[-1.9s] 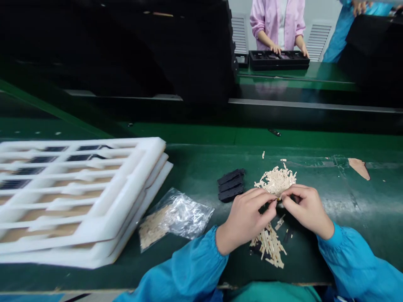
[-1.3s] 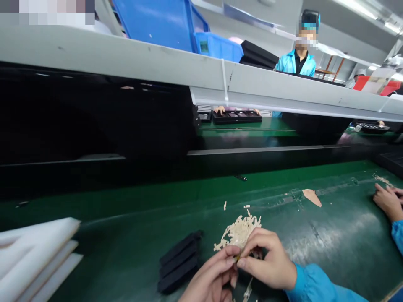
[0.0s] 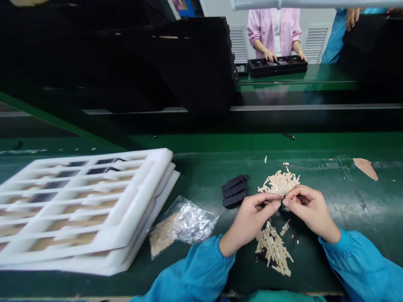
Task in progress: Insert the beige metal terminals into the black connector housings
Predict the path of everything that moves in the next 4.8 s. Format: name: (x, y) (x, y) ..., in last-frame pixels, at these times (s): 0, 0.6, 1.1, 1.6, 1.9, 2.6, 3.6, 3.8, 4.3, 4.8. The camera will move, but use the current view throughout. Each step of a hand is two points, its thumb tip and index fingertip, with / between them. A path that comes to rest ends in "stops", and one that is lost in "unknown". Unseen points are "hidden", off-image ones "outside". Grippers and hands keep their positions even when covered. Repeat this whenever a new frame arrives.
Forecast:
black connector housing: hidden hidden hidden hidden hidden (242, 200) (240, 196) (263, 195) (268, 201) (270, 204)
small beige and black terminal strip: (282, 202) (281, 207) (284, 207) (284, 209) (285, 208) (284, 208) (281, 211) (276, 206) (276, 201) (277, 201)
left hand: (281, 203)/(282, 201) (283, 206)/(280, 212) (274, 208)/(264, 217) (231, 207)/(229, 217) (236, 203)/(232, 206) (237, 207)/(233, 203) (239, 201)/(242, 190) (264, 202)/(267, 184) (274, 211)/(273, 193) (274, 216)/(274, 195)
right hand: (283, 201)/(285, 205) (281, 208)/(284, 213) (284, 205)/(288, 212) (285, 205)/(288, 210) (286, 205)/(288, 209) (283, 205)/(287, 211) (280, 206)/(284, 211) (277, 203)/(279, 208) stops

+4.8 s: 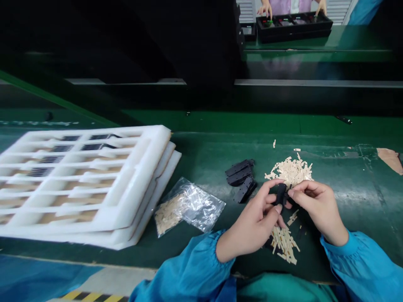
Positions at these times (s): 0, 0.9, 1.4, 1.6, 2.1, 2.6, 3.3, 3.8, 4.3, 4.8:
left hand: (283, 207)/(284, 184) (280, 208)/(284, 185) (280, 208)/(285, 186) (281, 208)/(285, 185) (281, 209)/(286, 186) (282, 206)/(284, 185) (285, 207)/(283, 184) (285, 203)/(286, 185) (282, 196)/(274, 211) (279, 196)/(271, 214)
right hand: (288, 191)/(291, 197) (287, 192)/(288, 197) (286, 193)/(290, 198) (287, 193)/(290, 198) (286, 193)/(290, 198) (288, 192)/(292, 192) (281, 199)/(287, 203) (285, 196)/(293, 203) (289, 197)/(286, 184) (284, 201)/(287, 204)

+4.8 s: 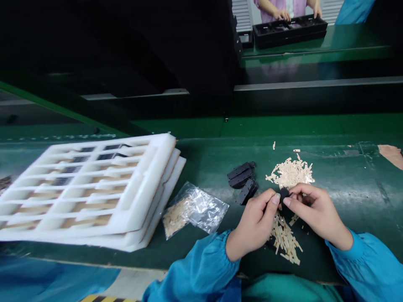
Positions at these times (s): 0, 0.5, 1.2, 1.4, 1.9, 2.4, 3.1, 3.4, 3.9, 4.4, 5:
black connector housing: (283, 195) (283, 194) (284, 198) (285, 199) (283, 199) (282, 201) (285, 205) (280, 212) (287, 198) (298, 157) hidden
left hand: (279, 196)/(272, 214) (280, 193)/(275, 211) (278, 201)/(272, 217) (279, 199)/(276, 215) (282, 197)/(276, 214) (283, 200)/(275, 215) (287, 207)/(274, 220) (284, 206)/(276, 222) (284, 200)/(287, 219) (278, 197)/(272, 171) (288, 206)/(290, 210)
right hand: (284, 201)/(287, 204) (287, 200)/(287, 203) (287, 199)/(291, 205) (288, 199)/(291, 206) (281, 205)/(285, 203) (290, 200)/(294, 196) (291, 194)/(297, 192) (289, 202)/(287, 205) (292, 196)/(290, 197) (302, 162)/(306, 175) (294, 208)/(302, 212)

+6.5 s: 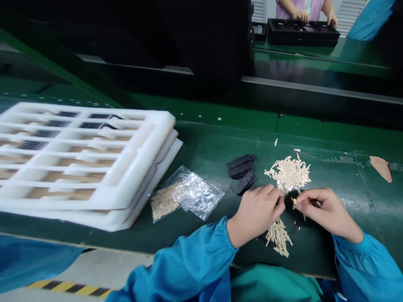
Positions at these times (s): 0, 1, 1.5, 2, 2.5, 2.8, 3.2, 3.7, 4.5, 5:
small beige and black terminal strip: (294, 202) (285, 194) (283, 193) (289, 200) (287, 194) (287, 194) (290, 195) (290, 195) (290, 191) (290, 189)
left hand: (279, 198)/(278, 202) (281, 198)/(285, 200) (279, 196)/(280, 198) (285, 198)/(289, 199) (289, 201)/(282, 214) (289, 200)/(283, 215) (291, 199)/(289, 202) (293, 198)/(281, 209) (249, 181)/(247, 182) (283, 197)/(283, 172)
right hand: (296, 204)/(295, 212) (289, 197)/(286, 200) (300, 187)/(301, 196) (293, 197)/(295, 200) (288, 196)/(290, 194) (288, 196)/(290, 198) (291, 198)/(293, 202) (289, 202)/(290, 206) unknown

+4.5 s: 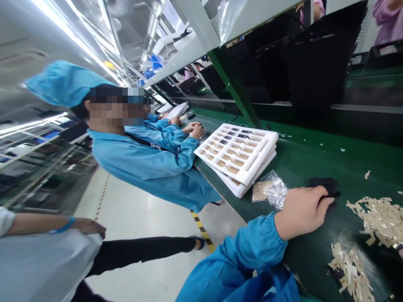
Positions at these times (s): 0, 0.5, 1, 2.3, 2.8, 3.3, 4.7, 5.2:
black connector housing: hidden (379, 219) (383, 226) (396, 231) (396, 229) (393, 225) outside outside
left hand: (333, 201)/(328, 200) (378, 237)/(379, 209) (371, 242)/(377, 219) (373, 245)/(380, 223) (377, 245)/(378, 221) (382, 247)/(377, 220) (387, 236)/(370, 249) (387, 242)/(369, 255)

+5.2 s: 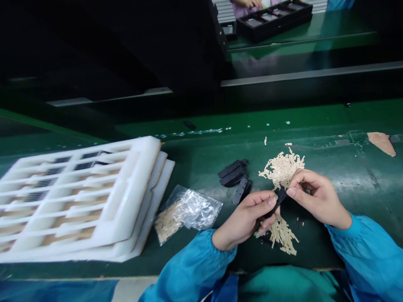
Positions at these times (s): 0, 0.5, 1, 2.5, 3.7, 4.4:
black connector housing: (278, 200) (303, 178) (317, 165) (312, 121) stops
small beige and black terminal strip: hidden hidden hidden (284, 209) (281, 198) (281, 194)

